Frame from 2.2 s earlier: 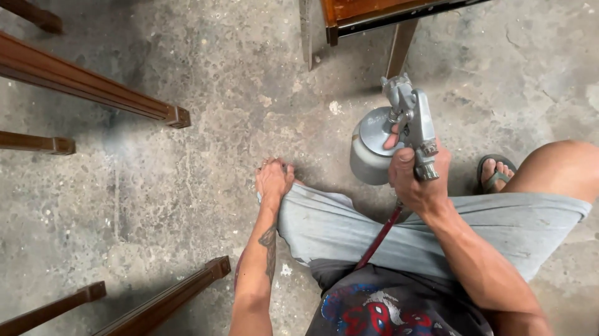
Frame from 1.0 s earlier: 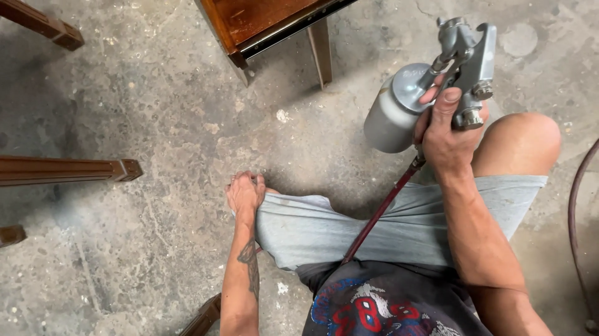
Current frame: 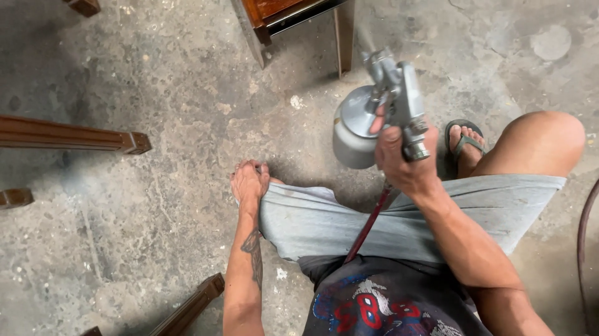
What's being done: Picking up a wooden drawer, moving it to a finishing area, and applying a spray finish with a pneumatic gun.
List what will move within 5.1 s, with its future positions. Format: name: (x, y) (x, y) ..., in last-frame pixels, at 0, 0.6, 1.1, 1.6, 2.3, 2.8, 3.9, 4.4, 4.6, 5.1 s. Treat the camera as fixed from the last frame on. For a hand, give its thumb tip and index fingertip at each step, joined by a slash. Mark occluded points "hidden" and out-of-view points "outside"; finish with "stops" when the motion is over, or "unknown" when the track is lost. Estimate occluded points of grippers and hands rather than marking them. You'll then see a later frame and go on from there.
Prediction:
silver spray gun with paint cup and air hose: (379, 112) (348, 129) (349, 129) (371, 114) (484, 95) (519, 41) (448, 83) (385, 107) (380, 114) (416, 92)
left hand: (265, 165)/(260, 171) (264, 165)/(259, 171) (263, 166)/(258, 172) (262, 165)/(258, 169) (284, 152)/(279, 156) (319, 174)/(301, 172) (337, 199)/(312, 191) (332, 210)/(308, 202) (331, 212)/(308, 204) (322, 177)/(308, 174)
right hand: (385, 124)/(371, 121) (359, 153)/(340, 144) (361, 153)/(342, 140) (380, 126)/(359, 129) (519, 93)/(486, 82) (557, 52)/(509, 46) (471, 108)/(442, 91) (399, 127)/(382, 108) (398, 133)/(375, 119) (450, 115)/(410, 98)

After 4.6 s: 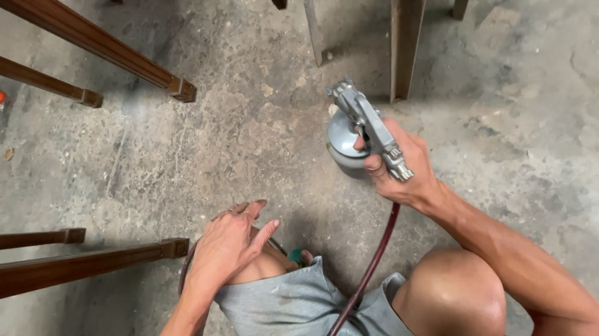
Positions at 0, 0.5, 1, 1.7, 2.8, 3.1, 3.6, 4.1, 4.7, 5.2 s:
silver spray gun with paint cup and air hose: (360, 133) (391, 110) (362, 120) (491, 107) hidden hidden hidden hidden hidden hidden
left hand: (276, 223)/(264, 204) (290, 183)/(285, 176) (304, 140)/(298, 144) (309, 135)/(305, 140) outside outside outside outside (74, 317)/(106, 330) (69, 256)/(112, 274)
right hand: (368, 161)/(359, 138) (407, 148)/(395, 122) (371, 146)/(369, 149) (541, 116)/(509, 121) unknown

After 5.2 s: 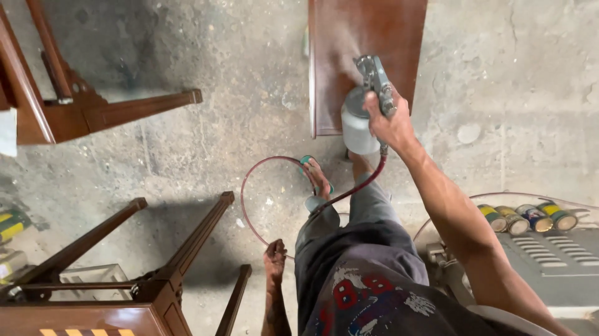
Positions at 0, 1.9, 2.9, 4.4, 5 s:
silver spray gun with paint cup and air hose: (367, 105) (345, 218) (256, 198) (260, 127) (248, 138)
left hand: (281, 238)/(283, 237) (360, 256)/(367, 255) (306, 251)/(307, 245) (262, 230)/(247, 235) (252, 233)/(235, 230)
right hand: (368, 90)/(370, 99) (356, 229)/(337, 206) (241, 202)/(247, 189) (265, 139)/(267, 129) (240, 159)/(250, 147)

